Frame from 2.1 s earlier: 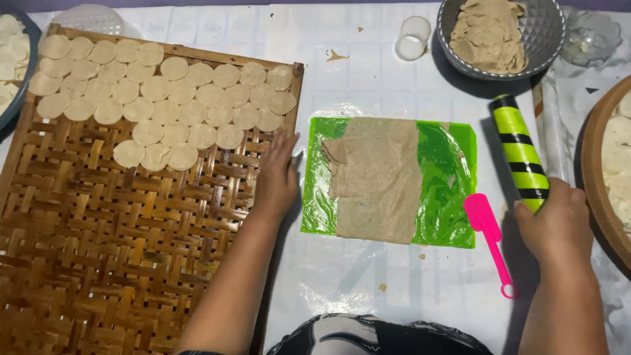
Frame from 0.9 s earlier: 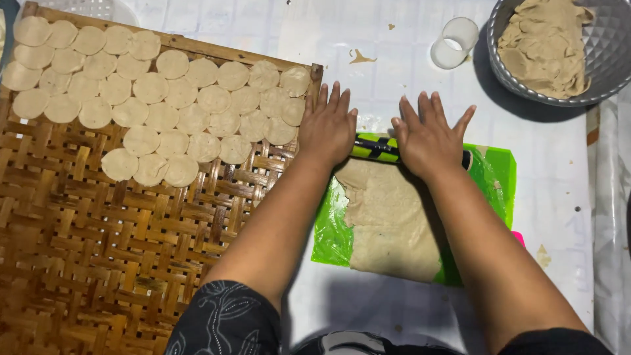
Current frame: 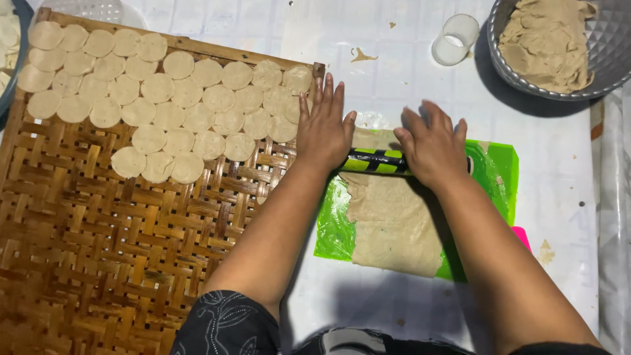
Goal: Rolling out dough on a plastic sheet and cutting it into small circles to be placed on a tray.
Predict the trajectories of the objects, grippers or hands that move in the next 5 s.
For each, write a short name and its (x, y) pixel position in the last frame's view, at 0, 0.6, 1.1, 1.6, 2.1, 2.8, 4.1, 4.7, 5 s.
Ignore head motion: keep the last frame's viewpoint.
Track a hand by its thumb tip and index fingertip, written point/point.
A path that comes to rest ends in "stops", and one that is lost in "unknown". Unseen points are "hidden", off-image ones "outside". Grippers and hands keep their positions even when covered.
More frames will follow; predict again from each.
green and black striped rolling pin: (396, 163) (393, 193) (394, 210) (388, 221) (379, 248) (402, 248) (411, 238) (400, 161) (399, 154)
left hand: (355, 114)/(341, 85) (355, 170)/(345, 140) (352, 177)/(344, 145) (351, 162)/(335, 129) (346, 226)/(334, 190) (347, 243)/(355, 218) (336, 237)/(353, 215) (364, 135)/(351, 106) (360, 118)/(347, 92)
right hand: (396, 137)/(400, 122) (394, 186)/(410, 154) (399, 189)/(403, 165) (406, 172)/(418, 146) (390, 234)/(396, 203) (420, 267)/(412, 234) (432, 256)/(430, 231) (409, 142)/(432, 114) (409, 124)/(427, 95)

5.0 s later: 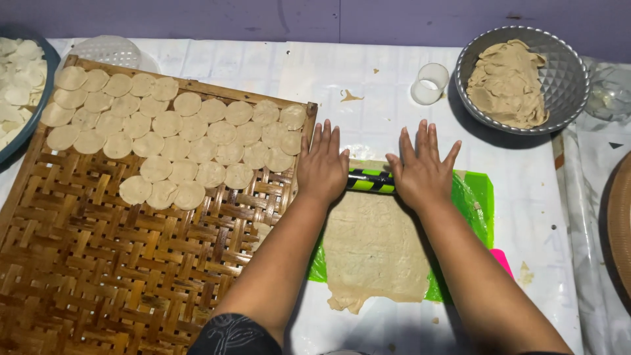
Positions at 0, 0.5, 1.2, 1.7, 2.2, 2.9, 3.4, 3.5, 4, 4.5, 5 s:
green and black striped rolling pin: (383, 182) (385, 184) (385, 166) (478, 182) (461, 201) (460, 199) (436, 196) (410, 200) (400, 170) (398, 141) (380, 259)
left hand: (345, 150)/(333, 127) (347, 157)/(338, 129) (325, 149)/(315, 119) (357, 312)/(355, 275) (326, 157)/(329, 139) (347, 160)/(347, 154) (330, 142)/(337, 127) (329, 163)/(326, 139) (360, 145)/(346, 121) (324, 107)/(305, 82) (336, 206)/(318, 173)
right hand: (391, 155)/(405, 129) (391, 167)/(408, 138) (401, 185)/(403, 160) (495, 218)/(511, 201) (473, 233)/(493, 209) (468, 229)/(490, 205) (457, 220)/(471, 192) (428, 221)/(435, 191) (400, 154)/(407, 131) (408, 170)/(416, 147) (382, 239)/(389, 209)

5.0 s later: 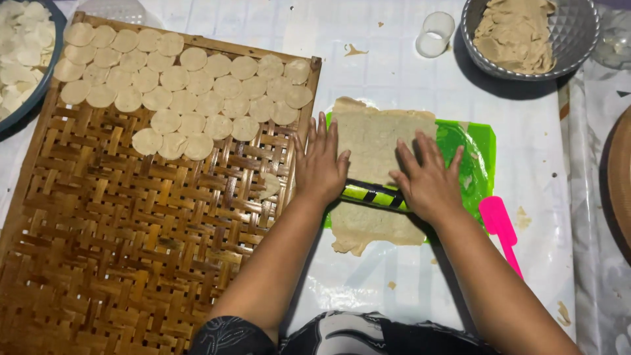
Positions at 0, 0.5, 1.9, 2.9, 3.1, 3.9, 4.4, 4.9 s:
green and black striped rolling pin: (386, 198) (395, 245) (562, 208) stops
pink spatula: (506, 240) (506, 240) (410, 232) (495, 216) (442, 141) (479, 119) (493, 163) (506, 215)
beige dough scrap: hidden hidden hidden hidden (374, 109) (374, 109) (374, 109) (399, 111)
left hand: (344, 147)/(326, 116) (338, 243)/(334, 210) (358, 276)/(361, 252) (357, 278)/(357, 254) (355, 277)/(357, 253) (354, 275)/(353, 244) (352, 113)/(352, 87) (388, 92)/(389, 89)
right hand: (389, 179)/(396, 151) (394, 259)/(401, 222) (398, 253)/(398, 242) (484, 229)/(477, 222) (430, 147)/(427, 143) (469, 121)/(462, 117) (493, 163)/(495, 157) (514, 213)/(513, 204)

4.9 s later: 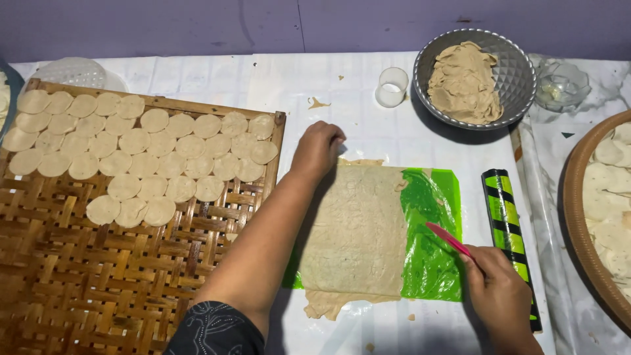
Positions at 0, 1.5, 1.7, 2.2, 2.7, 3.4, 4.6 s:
green and black striped rolling pin: (511, 247) (511, 247) (511, 247) (511, 247) (511, 247) (511, 247) (525, 239)
pink spatula: (466, 252) (413, 288) (425, 306) (432, 331) (412, 332) (383, 318) (464, 278)
beige dough scrap: (350, 161) (300, 212) (300, 205) (313, 204) stops
beige dough scrap: (333, 303) (333, 303) (333, 303) (333, 303) (333, 303) (326, 290) (315, 238)
left hand: (341, 142)/(341, 138) (296, 213)/(296, 208) (291, 224)/(285, 199) (261, 240)/(258, 208) (252, 232)/(256, 204) (322, 297)/(324, 278) (316, 255)/(301, 233)
right hand: (466, 256)/(464, 247) (406, 294)/(407, 281) (417, 309)/(426, 296) (425, 330)/(433, 337) (405, 327)/(412, 346) (378, 322)/(383, 318) (500, 279)/(522, 255)

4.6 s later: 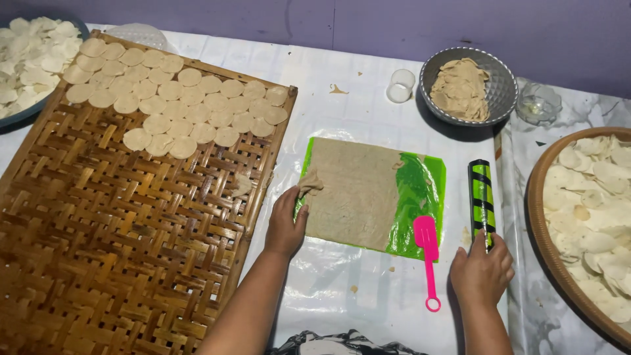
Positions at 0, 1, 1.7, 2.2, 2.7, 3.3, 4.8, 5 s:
green and black striped rolling pin: (482, 214) (467, 202) (467, 202) (467, 207) (364, 174) (343, 179) (333, 217) (334, 233)
beige dough scrap: (307, 188) (303, 163) (303, 163) (303, 163) hidden hidden hidden hidden
left hand: (305, 207)/(295, 187) (129, 99)/(126, 54) (153, 45)/(153, 8) (167, 80)/(170, 38) (267, 165)/(266, 144) (302, 156)/(294, 137) (282, 217)/(279, 191) (272, 232)/(278, 208)

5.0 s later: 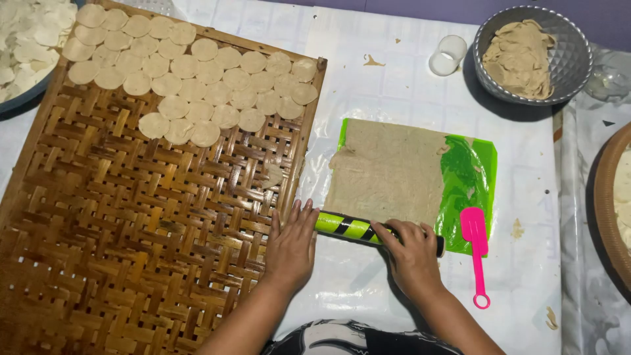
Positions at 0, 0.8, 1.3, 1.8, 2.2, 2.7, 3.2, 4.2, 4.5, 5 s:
green and black striped rolling pin: (377, 233) (377, 150) (380, 132) (391, 145) (386, 142) (395, 126) (381, 197) (477, 238) (563, 261) (553, 252)
left hand: (309, 231)/(314, 205) (347, 114)/(340, 91) (343, 71)/(329, 51) (332, 117)/(325, 89) (359, 123)/(349, 98) (352, 82)/(342, 61) (350, 144)/(333, 114) (376, 264)/(368, 226) (389, 265)/(380, 228) (385, 258)/(372, 221)
right hand: (388, 245)/(378, 218) (383, 129)/(388, 110) (394, 117)/(399, 110) (393, 159)/(394, 133) (381, 132)/(396, 106) (397, 130)/(406, 111) (380, 200)/(392, 175) (472, 286)/(508, 255) (544, 293)/(591, 271) (487, 281)/(496, 254)

